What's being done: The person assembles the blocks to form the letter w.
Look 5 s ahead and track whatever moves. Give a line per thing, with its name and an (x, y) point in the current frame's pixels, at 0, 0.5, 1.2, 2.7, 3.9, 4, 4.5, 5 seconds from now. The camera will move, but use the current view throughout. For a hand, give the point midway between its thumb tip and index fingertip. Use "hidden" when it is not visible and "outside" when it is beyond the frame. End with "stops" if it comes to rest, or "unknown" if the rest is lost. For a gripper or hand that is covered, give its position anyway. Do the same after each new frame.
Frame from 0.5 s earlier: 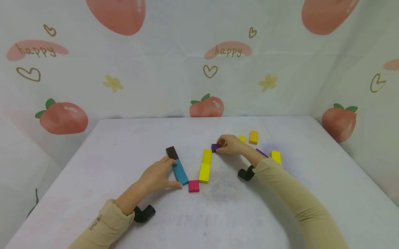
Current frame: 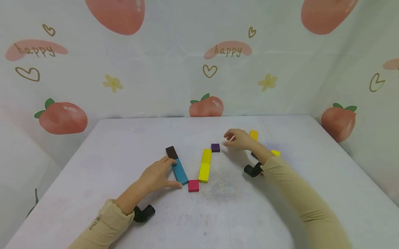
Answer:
medium yellow block: (241, 139) (241, 139) (240, 141) (230, 151) (227, 156) stops
right hand: (223, 142) (234, 138) (238, 142) (228, 152) (225, 158) stops

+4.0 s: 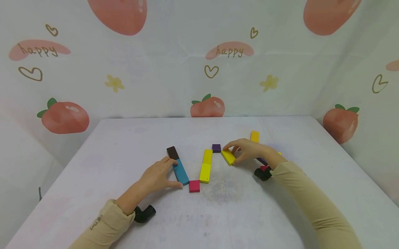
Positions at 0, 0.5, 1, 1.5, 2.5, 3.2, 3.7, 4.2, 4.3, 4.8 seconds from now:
long purple block: (262, 161) (262, 161) (262, 161) (262, 161) (262, 161) (262, 161) (261, 156) (260, 155) (260, 153) (256, 154)
right hand: (226, 158) (226, 158) (226, 158) (226, 158) (246, 147) (258, 153) (257, 155) (257, 153) (257, 153) (253, 153)

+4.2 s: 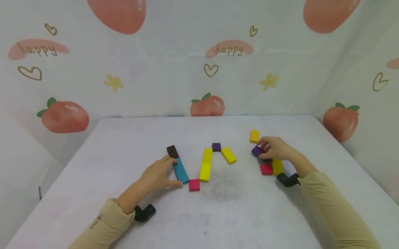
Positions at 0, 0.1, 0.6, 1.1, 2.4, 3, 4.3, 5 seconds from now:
long purple block: (260, 154) (259, 152) (255, 153) (248, 159) (241, 168) stops
right hand: (257, 152) (257, 152) (252, 152) (246, 158) (238, 167) (236, 168) (240, 173) (239, 173)

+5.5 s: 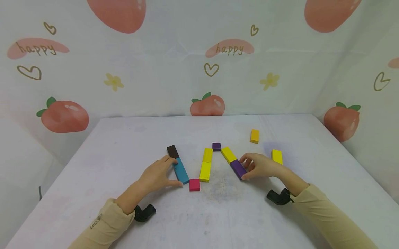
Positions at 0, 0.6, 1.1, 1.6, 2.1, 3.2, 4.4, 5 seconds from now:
red square block: hidden (267, 171) (267, 171) (267, 171) (267, 169) (258, 175) (254, 179) (254, 179)
right hand: (239, 172) (245, 167) (262, 165) (265, 170) (265, 172) (257, 177) (253, 182) (253, 182)

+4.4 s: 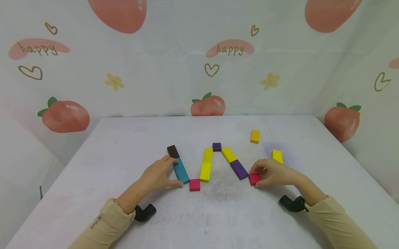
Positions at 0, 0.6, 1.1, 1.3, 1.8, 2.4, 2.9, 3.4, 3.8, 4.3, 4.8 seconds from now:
long yellow block: (277, 156) (277, 156) (277, 156) (277, 156) (277, 156) (277, 156) (277, 156) (278, 162) (277, 162) (271, 161) (266, 162)
right hand: (253, 182) (253, 182) (253, 182) (252, 182) (259, 173) (276, 159) (277, 162) (275, 163) (274, 163) (268, 162) (264, 163)

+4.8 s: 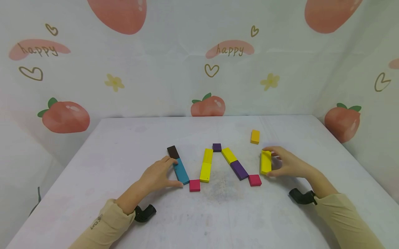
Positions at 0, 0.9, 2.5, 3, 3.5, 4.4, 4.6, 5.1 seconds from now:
right hand: (264, 164) (260, 165) (260, 167) (260, 167) (260, 167) (261, 165) (263, 157) (263, 142)

